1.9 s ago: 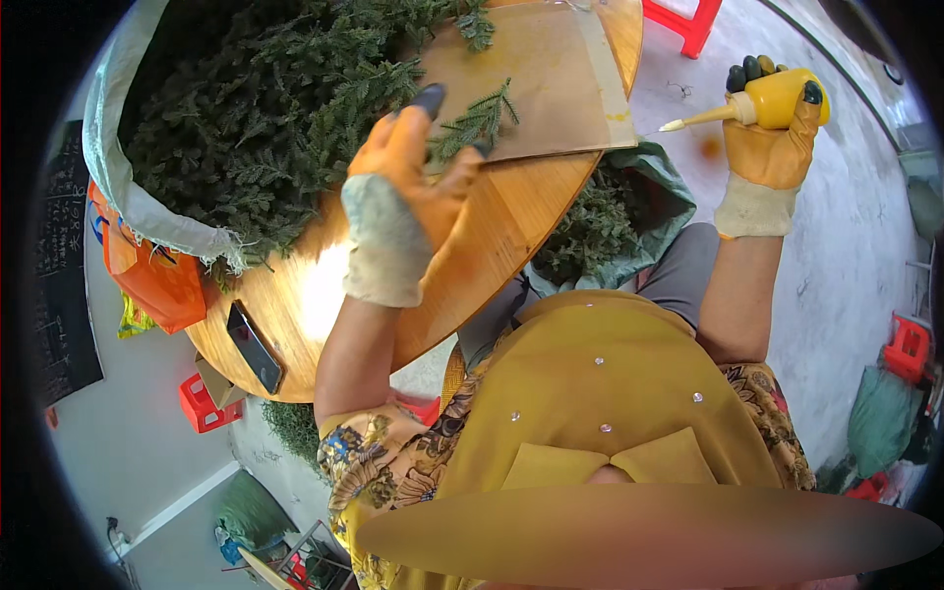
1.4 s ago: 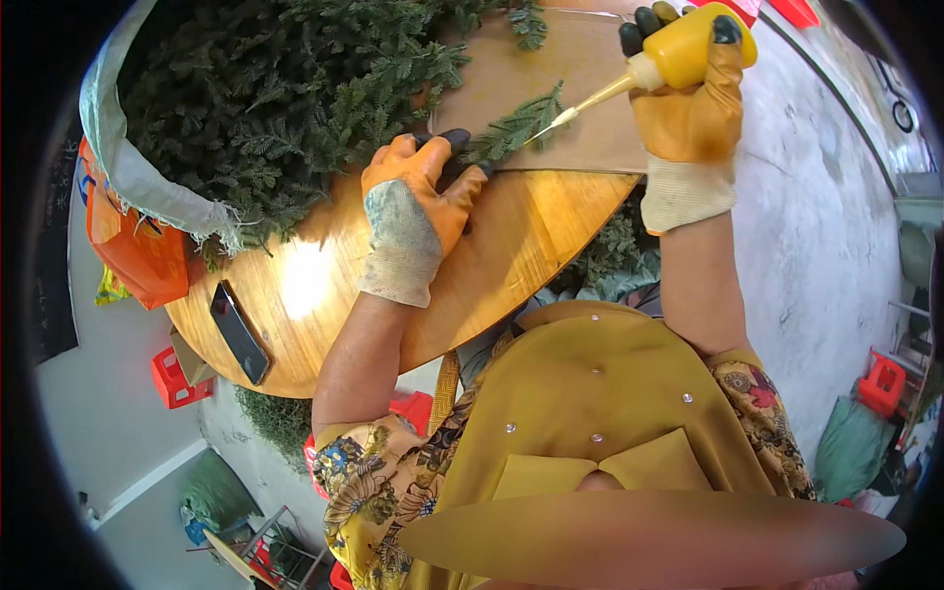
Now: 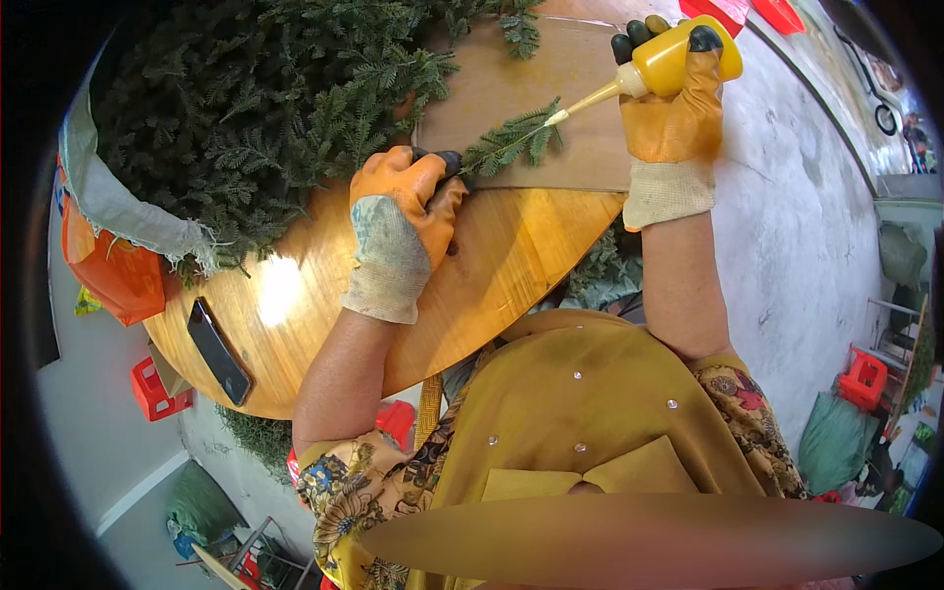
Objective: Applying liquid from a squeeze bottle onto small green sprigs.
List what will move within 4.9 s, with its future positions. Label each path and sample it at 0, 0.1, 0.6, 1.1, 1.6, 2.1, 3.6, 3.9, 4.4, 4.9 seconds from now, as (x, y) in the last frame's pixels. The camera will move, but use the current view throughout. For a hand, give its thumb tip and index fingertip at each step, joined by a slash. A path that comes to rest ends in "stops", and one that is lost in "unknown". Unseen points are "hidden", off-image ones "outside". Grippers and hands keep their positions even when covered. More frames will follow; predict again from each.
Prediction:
yellow squeeze bottle: (676, 59) (684, 61) (699, 63) (708, 62) (729, 86) (723, 90) (731, 106) (726, 95) (732, 82) (658, 30)
green fir sprig: (509, 143) (512, 143) (511, 145) (501, 139) (303, 216) hidden hidden hidden hidden hidden
green fir sprig: hidden hidden hidden hidden hidden hidden (478, 99) (478, 99) (482, 118) (484, 111)
left hand: (449, 187)/(444, 170) (450, 187)/(445, 169) (447, 190)/(444, 172) (448, 189)/(442, 175) (269, 291)/(237, 289) (168, 271)/(152, 280) (426, 160)/(439, 158) (433, 110)/(435, 72) (466, 165)/(451, 163) (475, 164)/(450, 164)
right hand: (736, 58)/(683, 22) (716, 47)/(688, 37) (754, 63)/(701, 29) (742, 58)/(708, 29) (760, 82)/(724, 57) (758, 81)/(726, 59) (765, 99)/(736, 76) (760, 87)/(725, 66) (776, 80)/(732, 51) (673, 25)/(653, 7)

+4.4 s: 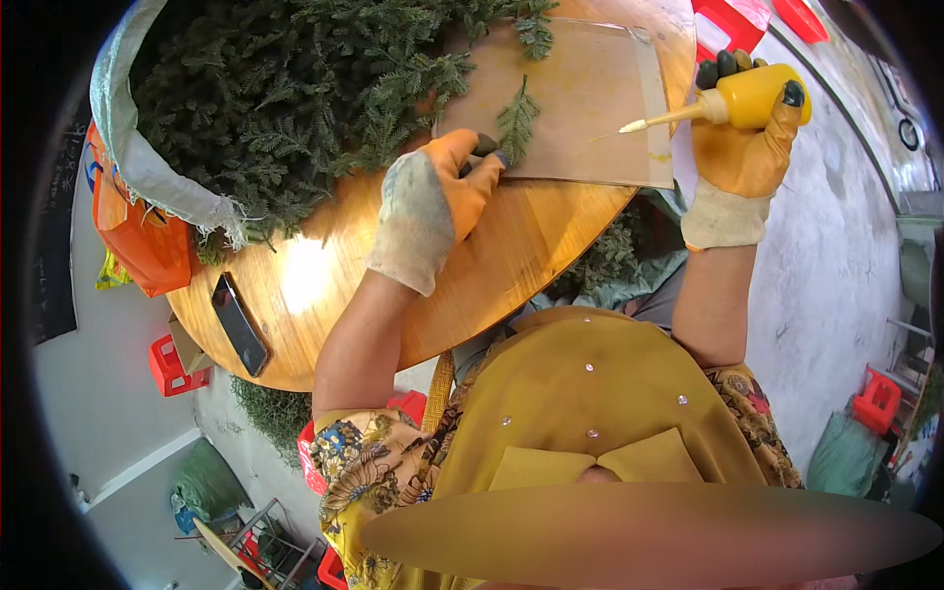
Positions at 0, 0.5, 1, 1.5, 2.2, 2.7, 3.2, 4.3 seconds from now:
yellow squeeze bottle: (754, 96) (683, 44) (694, 39) (697, 46) (677, 50) (684, 49) (691, 48) (698, 55)
green fir sprig: (516, 121) (518, 114) (521, 105) (539, 130) (537, 130) (539, 125) (546, 115) (545, 132)
left hand: (499, 164)/(486, 161) (508, 164)/(484, 162) (491, 143)/(478, 130) (497, 153)/(491, 138) (501, 153)/(495, 149) (499, 156)/(492, 153) (508, 140)/(492, 123) (511, 153)/(501, 143)
right hand: (794, 96)/(754, 65) (697, 39)/(679, 21) (714, 31)/(698, 10) (726, 53)/(707, 19) (699, 34)/(685, 21) (742, 45)/(703, 19) (752, 44)/(701, 18) (756, 50)/(704, 20)

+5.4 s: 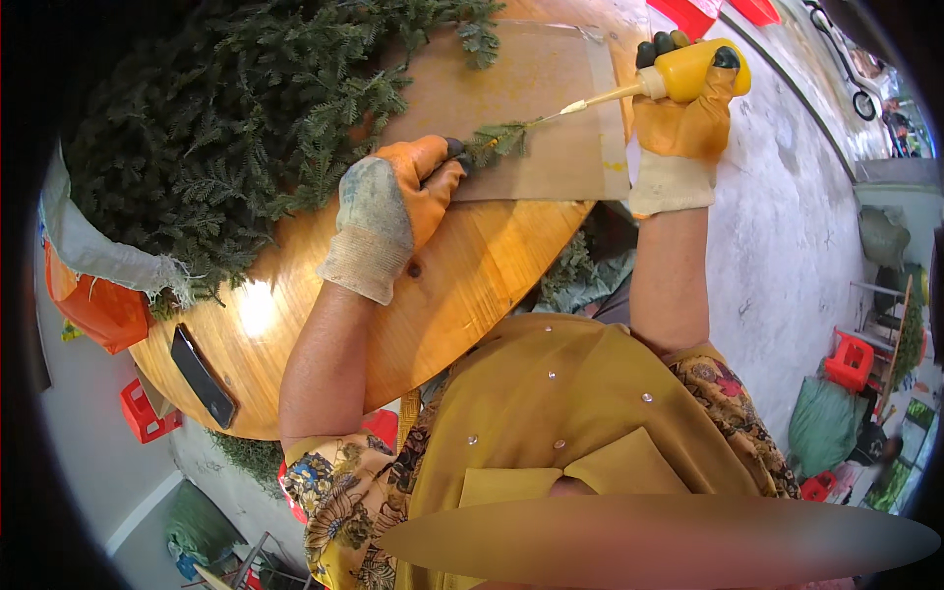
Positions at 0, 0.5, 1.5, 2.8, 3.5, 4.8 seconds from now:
yellow squeeze bottle: (693, 72) (761, 137) (737, 131) (736, 130) (745, 129) (634, 25)
green fir sprig: hidden hidden hidden (462, 120) (487, 102) (488, 126)
left hand: (450, 170)/(445, 157) (527, 249)/(526, 206) (331, 109)/(316, 91) (423, 124)/(428, 115) (444, 122)/(478, 84) (454, 176)/(446, 167)
right hand: (744, 67)/(695, 41) (795, 137)/(772, 110) (770, 126)/(744, 103) (768, 128)/(740, 102) (788, 149)/(756, 108) (633, 24)/(629, 7)

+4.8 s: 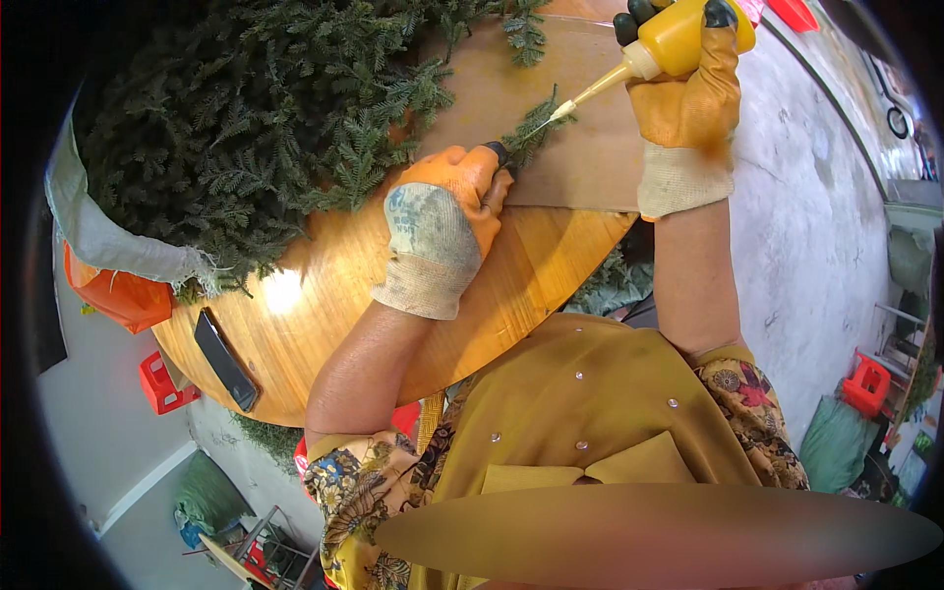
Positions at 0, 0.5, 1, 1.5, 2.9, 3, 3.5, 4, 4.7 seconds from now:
yellow squeeze bottle: (687, 34) (704, 49) (739, 86) (757, 131) (718, 138) (697, 127) (677, 124) (684, 146) (715, 155)
brown cardboard sheet: (538, 115) (538, 115) (538, 115) (543, 161) (499, 224) stops
green fir sprig: (534, 130) (539, 123) (545, 120) (485, 224) (485, 224) (485, 224) (508, 237) (520, 239) (525, 246)
left hand: (496, 179)/(489, 170) (536, 173)/(487, 159) (495, 163)/(486, 150) (482, 232)/(485, 217) (468, 259)/(458, 206) (468, 264)/(450, 211) (461, 257)/(457, 236) (471, 266)/(465, 247) (473, 269)/(468, 253)
right hand: (687, 33)/(682, 15) (754, 65)/(721, 30) (813, 110)/(756, 54) (799, 135)/(757, 97) (789, 153)/(728, 91) (742, 127)/(705, 78) (723, 132)/(698, 84) (737, 170)/(707, 108) (752, 176)/(738, 117)

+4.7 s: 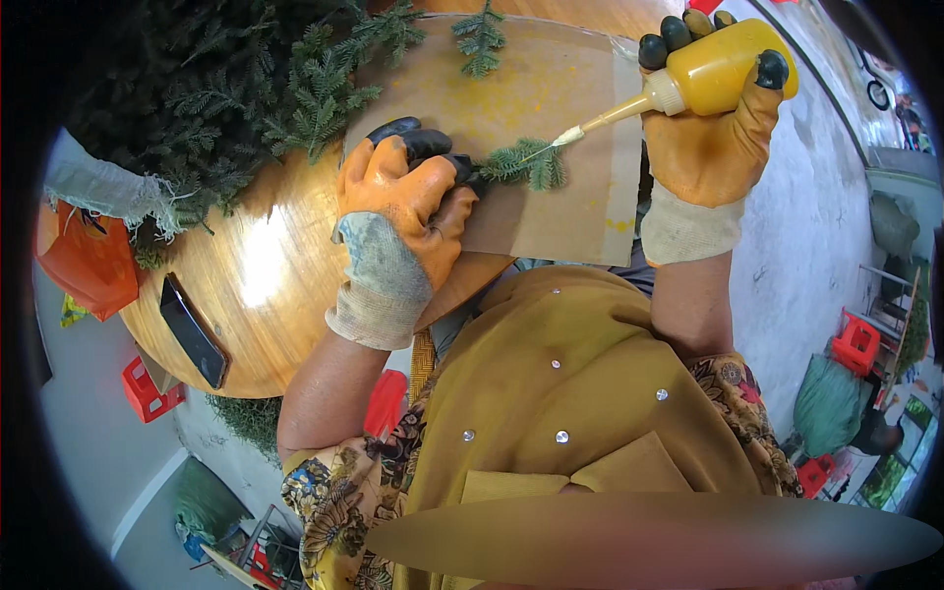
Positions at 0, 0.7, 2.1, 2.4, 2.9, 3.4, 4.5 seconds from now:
yellow squeeze bottle: (723, 69) (754, 85) (734, 79) (757, 92) (818, 142) (773, 122) (782, 122)
brown cardboard sheet: (501, 136) (501, 136) (501, 136) (501, 136) (501, 136) (442, 128) (442, 120)
left hand: (463, 198)/(456, 175) (451, 200)/(452, 174) (444, 207)/(452, 181) (446, 203)/(447, 182) (595, 179)/(599, 152) (551, 240)/(541, 154) (264, 89)/(270, 72)
right hand: (764, 85)/(740, 38) (793, 104)/(777, 53) (768, 104)/(740, 51) (791, 113)/(777, 67) (851, 148)/(838, 123) (811, 127)/(782, 92) (813, 125)/(788, 96)

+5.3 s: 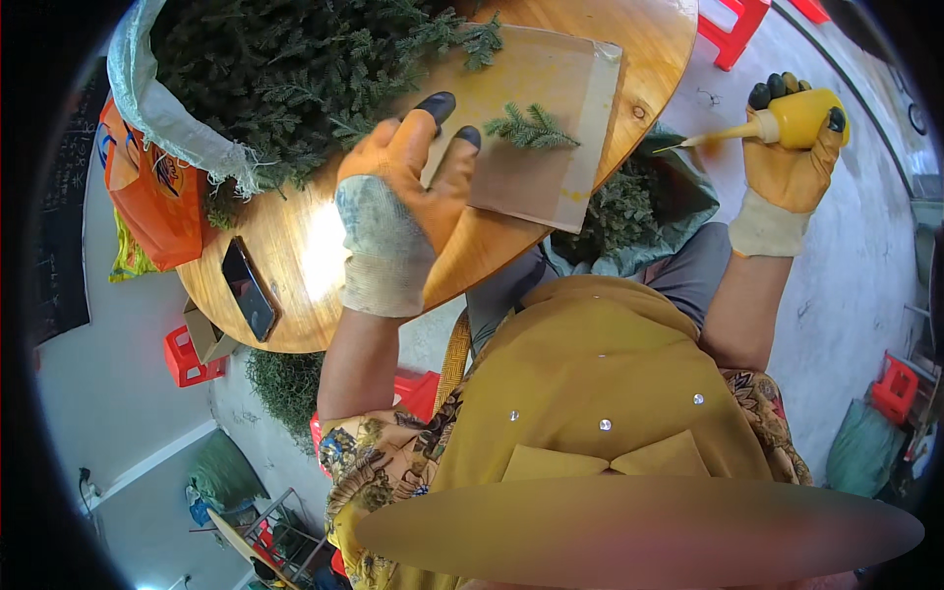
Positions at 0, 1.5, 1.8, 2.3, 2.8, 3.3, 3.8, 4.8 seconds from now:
yellow squeeze bottle: (799, 119) (665, 30) (686, 36) (717, 48) (735, 58) (799, 97) (827, 129) (794, 103)
green fir sprig: (529, 130) (550, 137) (548, 137) (552, 137) (548, 134) (559, 128) hidden hidden
left hand: (465, 140)/(444, 103) (521, 169)/(504, 145) (513, 169)/(502, 146) (509, 168)/(498, 147) (495, 163)/(491, 142) (498, 152)/(502, 134) (594, 177)/(603, 126) (486, 162)/(473, 148)
right hand: (836, 121)/(805, 87) (692, 19)/outside (713, 37)/(688, 3) (741, 64)/(705, 35) (765, 73)/(742, 37) (822, 98)/(802, 58) (860, 147)/(839, 107) (827, 104)/(801, 76)

